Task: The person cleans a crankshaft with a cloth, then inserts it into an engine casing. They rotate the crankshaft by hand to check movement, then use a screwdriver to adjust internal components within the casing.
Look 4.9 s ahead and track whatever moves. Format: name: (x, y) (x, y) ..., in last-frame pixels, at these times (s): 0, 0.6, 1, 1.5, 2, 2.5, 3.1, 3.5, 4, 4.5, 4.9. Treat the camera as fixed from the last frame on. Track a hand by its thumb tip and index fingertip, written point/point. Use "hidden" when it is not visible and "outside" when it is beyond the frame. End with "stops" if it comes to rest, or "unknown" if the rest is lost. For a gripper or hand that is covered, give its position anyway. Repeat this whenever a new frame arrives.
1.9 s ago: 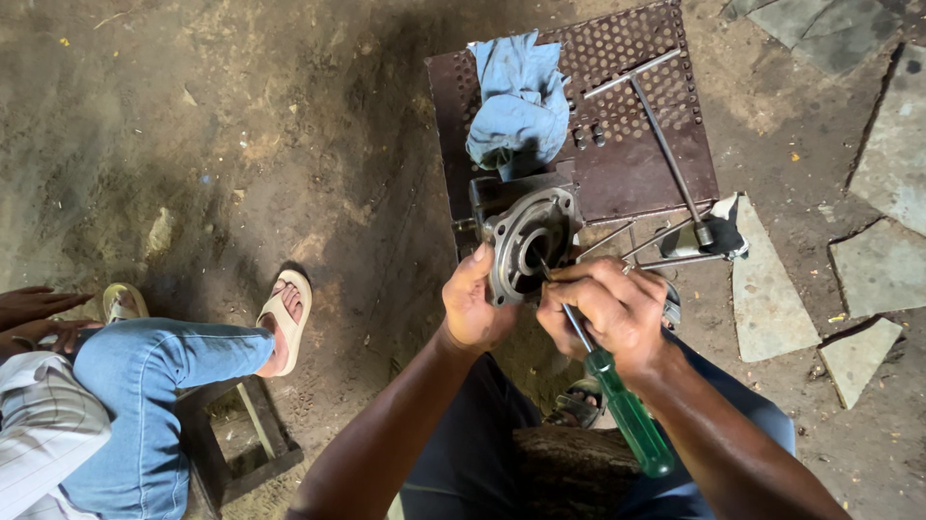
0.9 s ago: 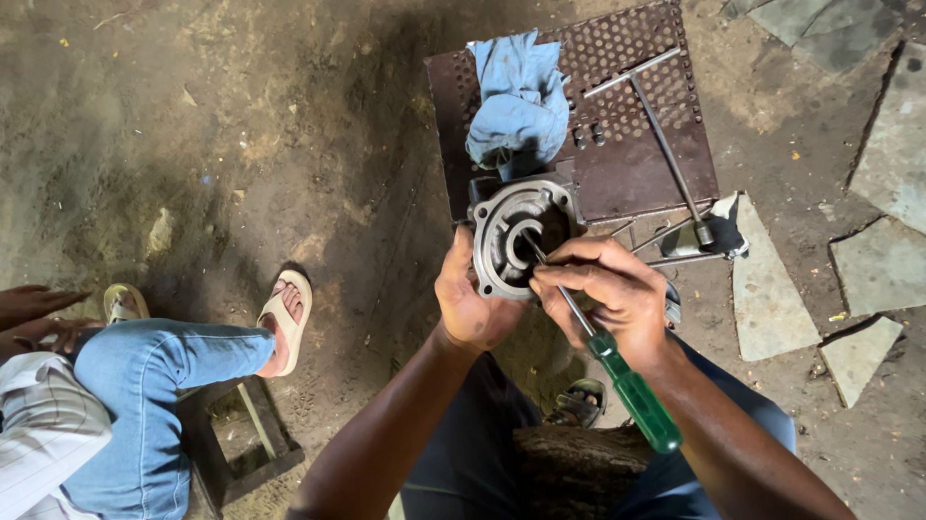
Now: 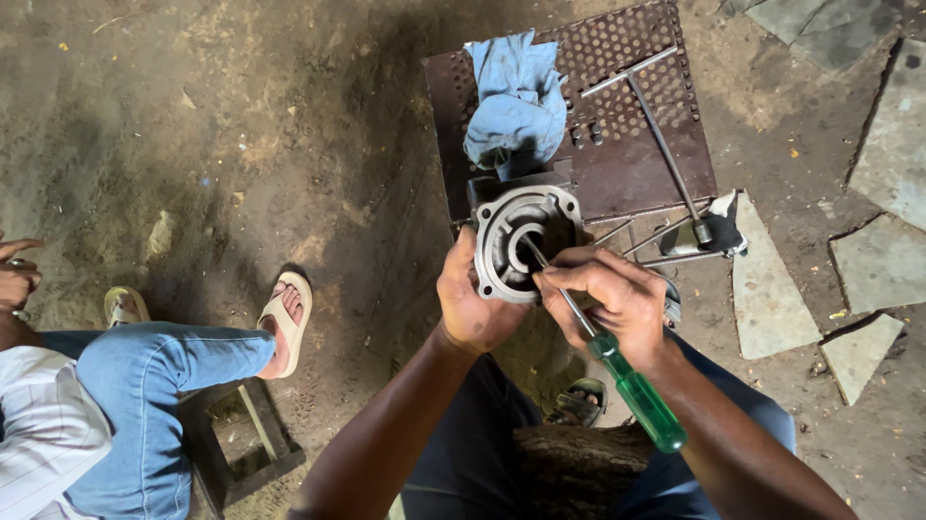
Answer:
green-handled screwdriver: (602, 344) (599, 344) (617, 335) (671, 287) (644, 302) (644, 285) (654, 292) (654, 292) (646, 307) (653, 326) (609, 349)
left hand: (462, 226)/(529, 212) (456, 226)/(524, 211) (460, 227)/(528, 214) (468, 231)/(533, 215) (457, 229)/(529, 211) (454, 228)/(519, 212) (463, 230)/(519, 219) (468, 233)/(528, 224) (462, 233)/(524, 222) (467, 242)/(520, 222) (474, 258)/(522, 207)
right hand: (543, 278)/(551, 272) (541, 285)/(545, 272) (535, 294)/(544, 275) (572, 255)/(591, 259) (551, 264)/(572, 259) (545, 279)/(558, 267) (560, 290)/(560, 274) (551, 286)/(560, 273) (543, 284)/(556, 273) (563, 276)/(571, 266) (544, 282)/(555, 273)

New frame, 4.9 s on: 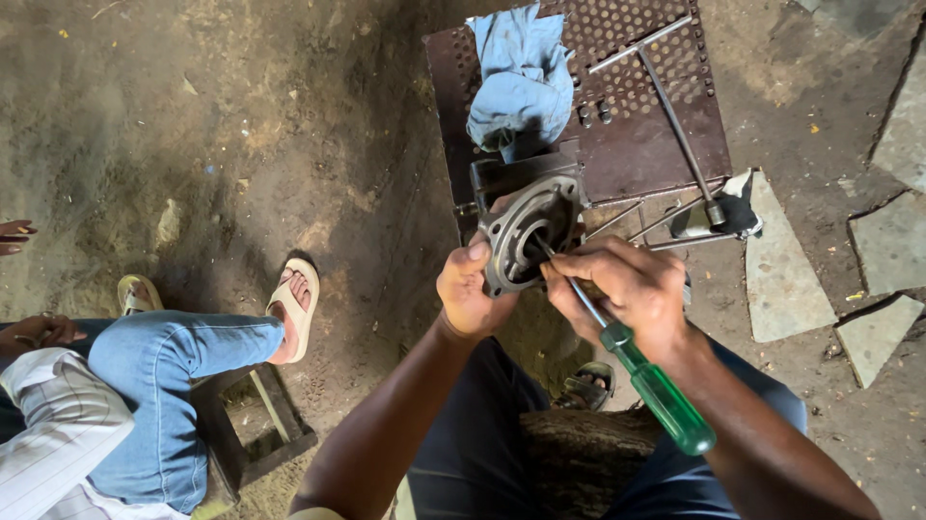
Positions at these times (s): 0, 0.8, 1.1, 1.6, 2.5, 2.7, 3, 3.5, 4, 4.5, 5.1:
round metal casing cover: (531, 234) (523, 232) (523, 232) (528, 237) (523, 233) (531, 237) (530, 238) (527, 234) (522, 237) (525, 237) (508, 227)
green-handled screwdriver: (616, 338) (669, 297) (654, 316) (634, 326) (624, 333) (612, 343) (632, 325) (639, 310) (635, 313) (629, 318) (766, 192)
left hand: (477, 246)/(527, 192) (475, 249)/(530, 187) (488, 254)/(531, 186) (494, 257)/(538, 190) (486, 255)/(530, 185) (492, 261)/(535, 189) (493, 261)/(536, 189) (489, 260)/(533, 188) (485, 260)/(529, 188) (490, 260)/(530, 188) (464, 241)/(509, 183)
right hand: (549, 269)/(560, 260) (577, 262)/(583, 251) (575, 275)/(575, 263) (563, 275)/(567, 264) (554, 270)/(566, 260) (548, 274)/(562, 268) (563, 265)/(572, 264) (562, 265)/(569, 258) (560, 262)/(563, 256) (559, 274)/(561, 266) (698, 148)/(703, 138)

